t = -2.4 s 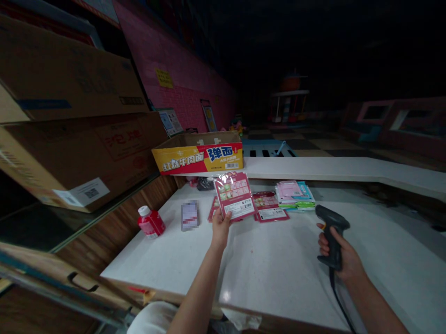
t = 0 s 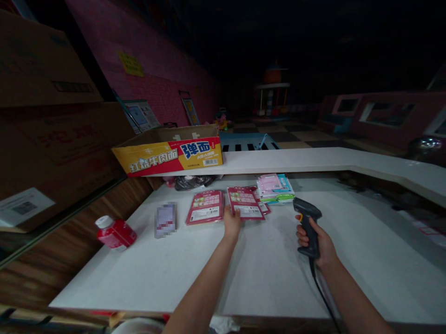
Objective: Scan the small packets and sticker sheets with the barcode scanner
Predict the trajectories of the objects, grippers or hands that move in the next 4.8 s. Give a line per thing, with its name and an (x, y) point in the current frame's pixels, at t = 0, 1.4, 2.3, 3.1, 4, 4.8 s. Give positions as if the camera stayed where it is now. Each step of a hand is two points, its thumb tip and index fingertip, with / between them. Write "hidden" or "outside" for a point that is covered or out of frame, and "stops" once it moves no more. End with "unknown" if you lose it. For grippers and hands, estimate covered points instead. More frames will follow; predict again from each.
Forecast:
black barcode scanner: (308, 224) (307, 225) (308, 226) (296, 227) (265, 242) (269, 237)
red sticker packet: (206, 207) (206, 207) (197, 210) (217, 199) (220, 201) (221, 200)
right hand: (307, 218)/(298, 219) (305, 223)/(298, 221) (305, 223)/(298, 221) (294, 225)/(288, 221) (252, 245)/(257, 248) (259, 236)/(261, 239)

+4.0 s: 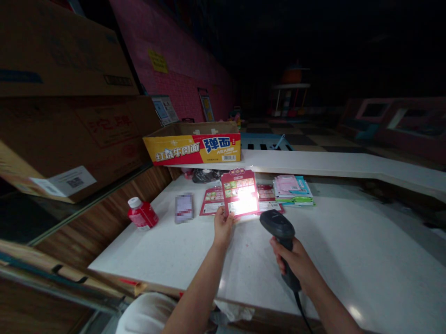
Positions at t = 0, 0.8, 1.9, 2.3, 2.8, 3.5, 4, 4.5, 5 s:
black barcode scanner: (282, 238) (287, 233) (319, 217) (319, 218) (321, 221) (320, 221) (319, 222) (285, 225) (281, 231)
red sticker packet: (240, 193) (240, 192) (264, 198) stops
red sticker packet: (212, 201) (212, 201) (212, 201) (212, 201) (212, 201) (215, 201) (226, 190) (230, 192) (231, 192)
left hand: (236, 211)/(230, 210) (235, 211)/(230, 210) (260, 213)/(253, 204) (260, 212)/(255, 203) (234, 206)/(227, 198) (209, 207)/(201, 204) (224, 205)/(221, 202) (227, 208)/(225, 203) (228, 208)/(226, 203)
right hand: (269, 238)/(273, 243) (277, 230)/(278, 235) (314, 215)/(309, 210) (314, 214)/(308, 211) (315, 218)/(309, 213) (315, 218)/(308, 214) (313, 218)/(307, 214) (275, 226)/(276, 224) (269, 233)/(273, 237)

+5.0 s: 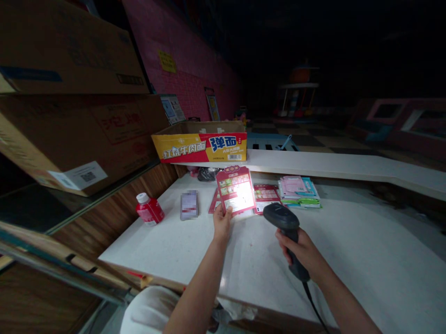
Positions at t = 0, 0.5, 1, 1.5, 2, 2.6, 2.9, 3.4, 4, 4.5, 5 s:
black barcode scanner: (286, 231) (288, 230) (330, 223) (328, 222) (325, 222) (325, 225) (326, 225) (326, 225) (327, 224) (321, 226) (289, 230)
red sticker packet: (236, 191) (235, 189) (245, 194) (268, 196) stops
red sticker packet: hidden hidden (230, 197) (230, 197) (230, 197) (230, 197) (230, 197) (229, 197) (231, 197) (242, 189) (240, 191)
left hand: (233, 206)/(231, 201) (233, 207)/(231, 202) (239, 208)/(234, 202) (262, 200)/(255, 192) (262, 212)/(260, 202) (236, 203)/(227, 196) (226, 208)/(213, 205) (222, 206)/(210, 205) (225, 203)/(223, 202) (238, 205)/(235, 200) (237, 208)/(234, 202)
right hand: (275, 232)/(278, 237) (278, 230)/(280, 234) (328, 217)/(317, 216) (324, 217)/(316, 217) (323, 216)/(314, 216) (321, 219)/(314, 219) (322, 220)/(314, 220) (322, 220)/(315, 220) (322, 221)/(315, 219) (315, 220)/(308, 219) (279, 232)/(280, 237)

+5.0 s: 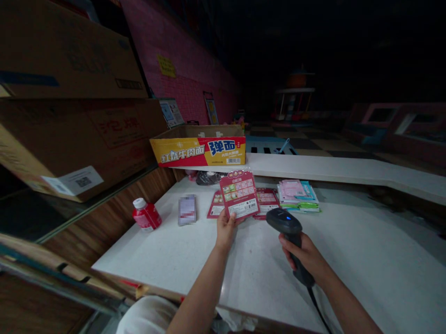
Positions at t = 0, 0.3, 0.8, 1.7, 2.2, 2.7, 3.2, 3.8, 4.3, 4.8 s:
black barcode scanner: (289, 236) (290, 236) (316, 229) (329, 229) (329, 228) (331, 231) (331, 232) (331, 231) (331, 233) (308, 233)
red sticker packet: (239, 196) (240, 195) (240, 195) (267, 201) stops
red sticker packet: (216, 205) (216, 205) (216, 205) (216, 205) (216, 205) (216, 205) (216, 205) (223, 201) (233, 193) (236, 198)
left hand: (236, 213)/(233, 207) (237, 213)/(234, 207) (237, 212)/(234, 206) (258, 209)/(255, 203) (263, 214)/(259, 205) (232, 210)/(222, 202) (226, 212)/(210, 208) (217, 206)/(206, 205) (230, 210)/(227, 204) (232, 214)/(230, 209)
right hand: (279, 238)/(281, 242) (279, 237)/(283, 244) (308, 224)/(302, 224) (328, 221)/(318, 222) (328, 221)/(318, 222) (329, 224)/(320, 224) (329, 225)/(319, 225) (329, 225)/(319, 225) (327, 226)/(319, 226) (300, 230)/(295, 229)

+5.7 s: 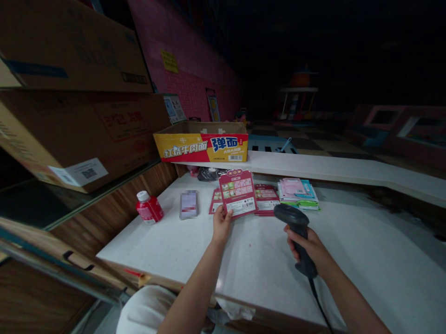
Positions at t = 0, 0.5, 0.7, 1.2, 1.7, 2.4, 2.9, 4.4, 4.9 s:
black barcode scanner: (296, 232) (326, 228) (325, 229) (326, 227) (326, 229) (327, 230) (328, 230) (307, 228) (329, 228)
red sticker packet: (238, 194) (256, 200) (266, 194) (273, 195) stops
red sticker packet: (216, 201) (216, 201) (216, 201) (216, 201) (216, 201) (224, 199) (236, 189) (242, 190) (257, 198)
left hand: (234, 209)/(231, 206) (244, 209)/(241, 205) (255, 201)/(250, 197) (259, 205)/(254, 201) (235, 204)/(225, 196) (219, 205)/(214, 207) (233, 203)/(229, 199) (238, 206)/(235, 202) (244, 205)/(240, 199)
right hand: (286, 229)/(287, 232) (323, 221)/(316, 224) (323, 219)/(316, 223) (325, 219)/(316, 222) (325, 222)/(317, 224) (326, 223)/(317, 224) (326, 223)/(318, 225) (300, 223)/(296, 225) (327, 221)/(319, 223)

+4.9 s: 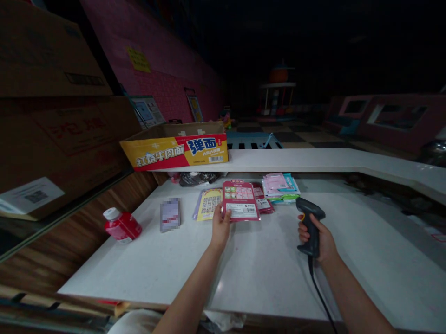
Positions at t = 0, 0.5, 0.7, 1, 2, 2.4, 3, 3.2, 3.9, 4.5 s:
black barcode scanner: (311, 223) (311, 223) (311, 222) (312, 222) (314, 226) (314, 226) (295, 230) (284, 237) (270, 248) (307, 224)
red sticker packet: (240, 200) (252, 197) (254, 196) (253, 196) (249, 200) stops
yellow sticker sheet: (208, 205) (208, 205) (208, 205) (208, 205) (213, 203) (212, 203) (228, 196) (229, 197) (229, 195) (238, 202)
left hand: (228, 210)/(224, 204) (247, 208)/(239, 201) (249, 214)/(244, 201) (247, 213)/(246, 202) (216, 213)/(200, 210) (209, 207)/(201, 208) (222, 210)/(221, 209) (222, 211)/(221, 209) (221, 212)/(221, 210) (229, 215)/(225, 210)
right hand: (308, 215)/(302, 219) (309, 215)/(302, 218) (309, 215)/(301, 218) (310, 215)/(302, 218) (310, 219)/(304, 220) (310, 219)/(305, 220) (287, 224)/(283, 224) (273, 235)/(274, 237) (259, 251)/(263, 254) (303, 220)/(297, 222)

